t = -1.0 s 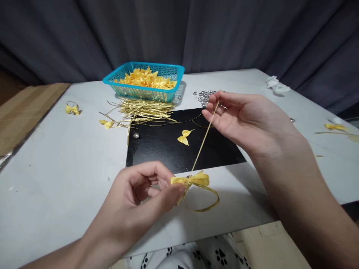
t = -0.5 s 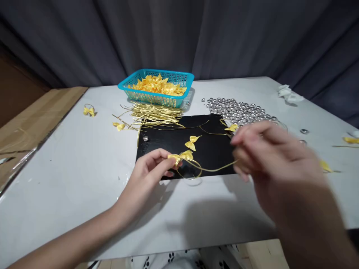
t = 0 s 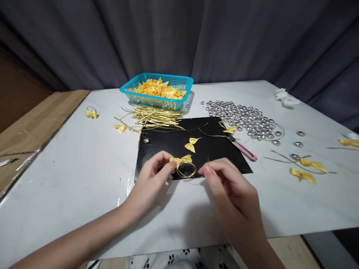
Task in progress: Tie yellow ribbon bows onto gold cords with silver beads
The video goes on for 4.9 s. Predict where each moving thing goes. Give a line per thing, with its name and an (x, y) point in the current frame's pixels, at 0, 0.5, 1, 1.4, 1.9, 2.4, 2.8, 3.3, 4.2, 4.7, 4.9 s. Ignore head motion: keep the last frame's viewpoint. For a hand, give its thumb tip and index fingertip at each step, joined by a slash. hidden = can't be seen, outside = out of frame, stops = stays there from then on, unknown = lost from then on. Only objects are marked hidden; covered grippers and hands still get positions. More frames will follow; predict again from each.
yellow ribbon bow: (181, 161) (184, 161) (183, 161) (188, 165) (186, 164) (188, 169) (187, 166) (188, 167) (190, 169) (188, 168) (186, 166)
gold cord: (190, 176) (188, 171) (185, 174) (182, 178) (182, 177) (185, 181) (185, 175) (184, 177) (187, 179) (187, 177) (186, 176)
left hand: (177, 160)/(175, 169) (181, 160)/(179, 167) (181, 162)/(177, 167) (187, 170)/(189, 169) (185, 169)/(186, 168) (187, 168)/(188, 178) (187, 166)/(185, 172) (186, 165)/(184, 173) (190, 170)/(191, 170) (190, 168)/(188, 172) (187, 166)/(186, 170)
right hand: (207, 168)/(199, 177) (198, 164)/(195, 177) (202, 170)/(194, 167) (190, 171)/(189, 174) (188, 173)/(188, 175) (187, 173)/(187, 177) (187, 175)/(186, 178) (188, 177)/(185, 180) (189, 179)/(186, 183) (187, 180)/(184, 184) (186, 178)/(183, 182)

